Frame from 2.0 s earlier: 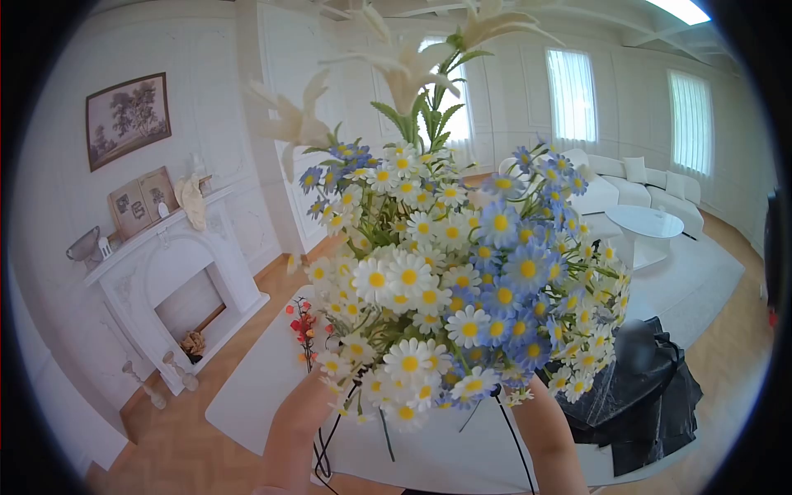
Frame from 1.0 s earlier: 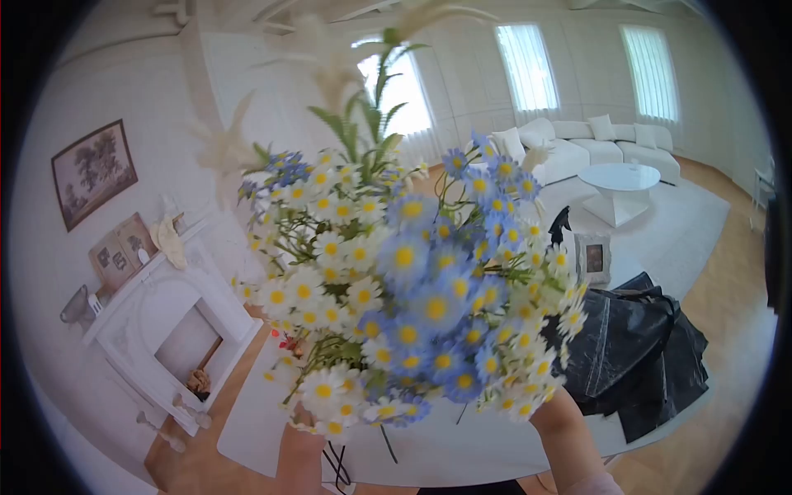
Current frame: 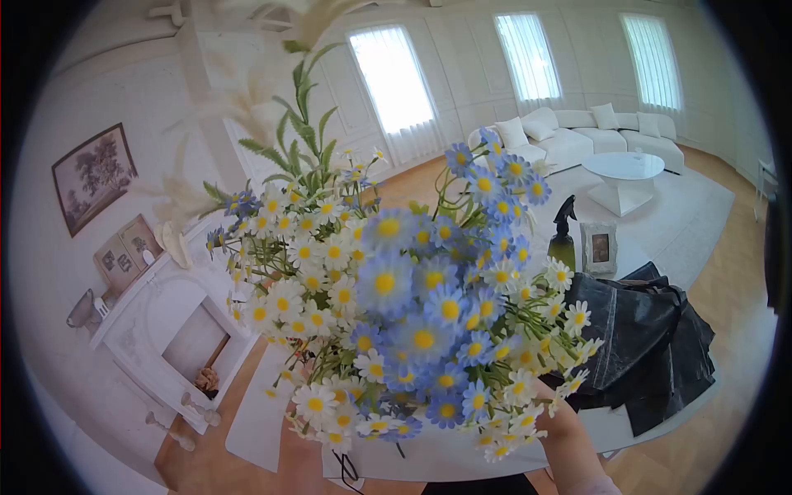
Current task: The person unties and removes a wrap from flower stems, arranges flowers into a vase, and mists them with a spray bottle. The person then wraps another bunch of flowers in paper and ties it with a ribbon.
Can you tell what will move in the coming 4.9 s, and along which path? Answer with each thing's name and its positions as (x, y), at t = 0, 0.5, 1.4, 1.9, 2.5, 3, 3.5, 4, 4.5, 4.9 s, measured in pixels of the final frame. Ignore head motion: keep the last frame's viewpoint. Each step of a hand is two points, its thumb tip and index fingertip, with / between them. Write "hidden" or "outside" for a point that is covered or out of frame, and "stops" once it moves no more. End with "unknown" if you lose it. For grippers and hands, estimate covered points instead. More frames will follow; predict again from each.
bouquet of white and blue daisies and lilies: (390, 291) (412, 253) (380, 281) (407, 272) (418, 255) (434, 275) (436, 298) (434, 301) (425, 305) (431, 298)
left hand: (334, 396)/(328, 379) (321, 394)/(316, 378) (321, 417)/(316, 401) (315, 402)/(313, 387) (305, 210)/(312, 201) unknown
right hand: (479, 302)/(474, 283) (452, 281)/(445, 261) (463, 276)/(454, 254) (435, 275)/(425, 253) (456, 243)/(446, 219) (467, 262)/(457, 237) (477, 271)/(469, 245) (470, 266)/(462, 240) (467, 273)/(458, 246) (479, 299)/(470, 271)

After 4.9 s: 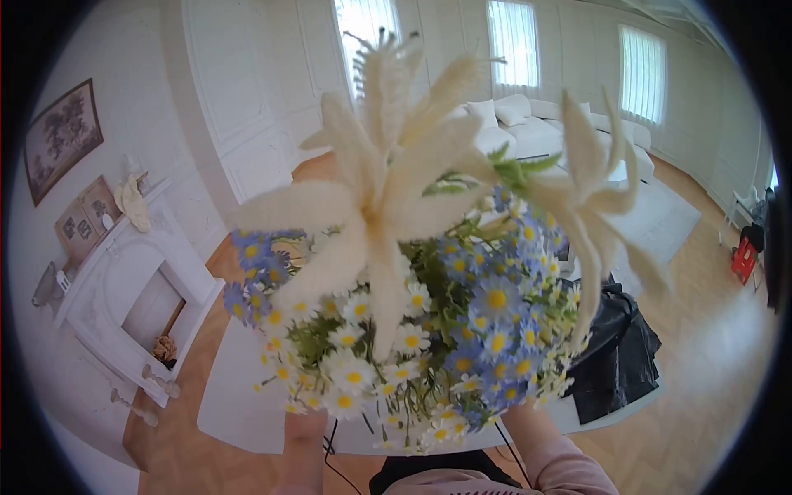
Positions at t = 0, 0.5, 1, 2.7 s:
bouquet of white and blue daisies and lilies: (408, 291) (376, 194) (376, 204) (426, 297)
right hand: (453, 296)/(447, 269) (429, 277)/(422, 249) (426, 277)/(418, 249) (429, 323)/(420, 295)

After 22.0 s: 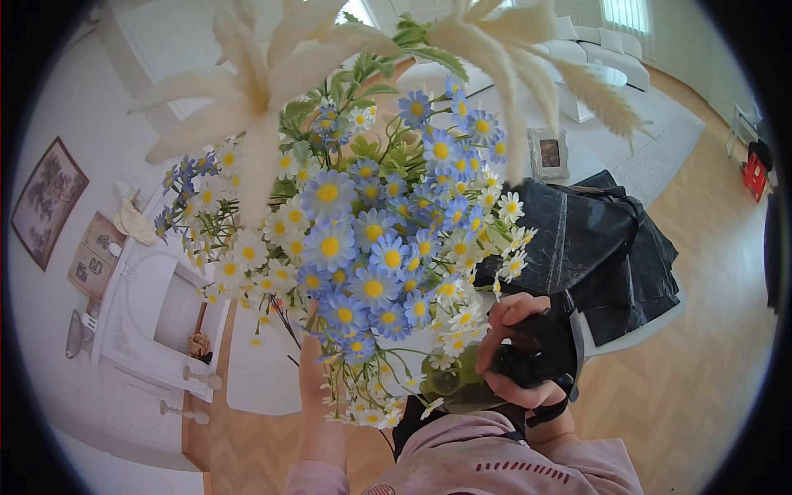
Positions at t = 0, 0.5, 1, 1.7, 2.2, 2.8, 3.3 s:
bouquet of white and blue daisies and lilies: hidden hidden (377, 231) (383, 230) (393, 228) (358, 239) (344, 254)
green spray bottle with black nozzle: (485, 374) (489, 378) (505, 381) (485, 438) (466, 445) (588, 213) hidden
right hand: (490, 376)/(506, 319) (490, 387)/(507, 327) (497, 397)/(517, 339) (529, 458)/(550, 420) (469, 455)/(486, 425) (604, 187)/(618, 175) (463, 143)/(476, 130)

